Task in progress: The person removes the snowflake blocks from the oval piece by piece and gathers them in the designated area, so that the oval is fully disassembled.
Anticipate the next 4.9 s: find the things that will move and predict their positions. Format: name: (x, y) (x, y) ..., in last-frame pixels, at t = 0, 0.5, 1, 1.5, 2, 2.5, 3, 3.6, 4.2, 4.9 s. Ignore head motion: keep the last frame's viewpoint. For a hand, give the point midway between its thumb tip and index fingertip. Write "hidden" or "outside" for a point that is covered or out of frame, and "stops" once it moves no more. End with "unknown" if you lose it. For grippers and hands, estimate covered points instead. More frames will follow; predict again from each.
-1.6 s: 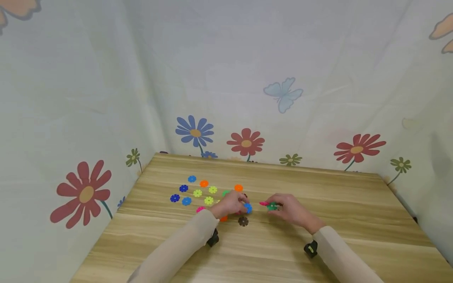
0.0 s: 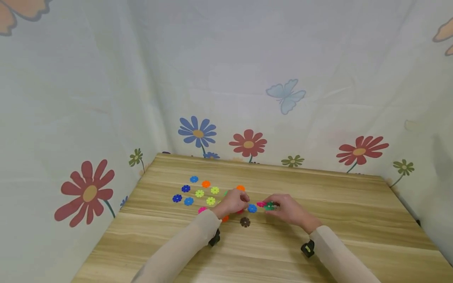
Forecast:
pink snowflake block: (261, 204) (259, 204) (257, 204) (256, 204) (254, 205) (254, 203) (254, 204) (251, 202) (248, 200) (241, 210)

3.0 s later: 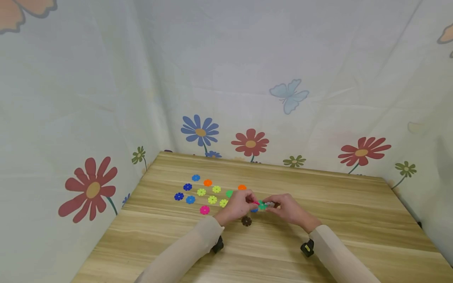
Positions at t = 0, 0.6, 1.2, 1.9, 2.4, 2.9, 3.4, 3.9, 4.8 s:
pink snowflake block: (256, 203) (253, 202) (250, 199) (242, 210) (235, 222) (233, 228) stops
left hand: (252, 203) (250, 200) (247, 196) (240, 206) (232, 220) (229, 226) (228, 226) (229, 220) (249, 201)

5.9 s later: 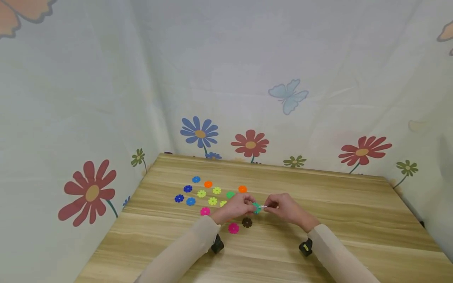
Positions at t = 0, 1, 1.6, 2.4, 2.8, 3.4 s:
green snowflake block: (256, 208) (256, 207) (254, 206) (260, 214) (264, 230) (263, 230)
white snowflake block: (263, 207) (263, 207) (265, 206) (273, 204) (276, 203) (278, 204)
left hand: (252, 205) (253, 204) (250, 202) (257, 213) (259, 228) (258, 228)
right hand: (259, 208) (260, 207) (261, 205) (269, 204) (272, 202) (274, 201)

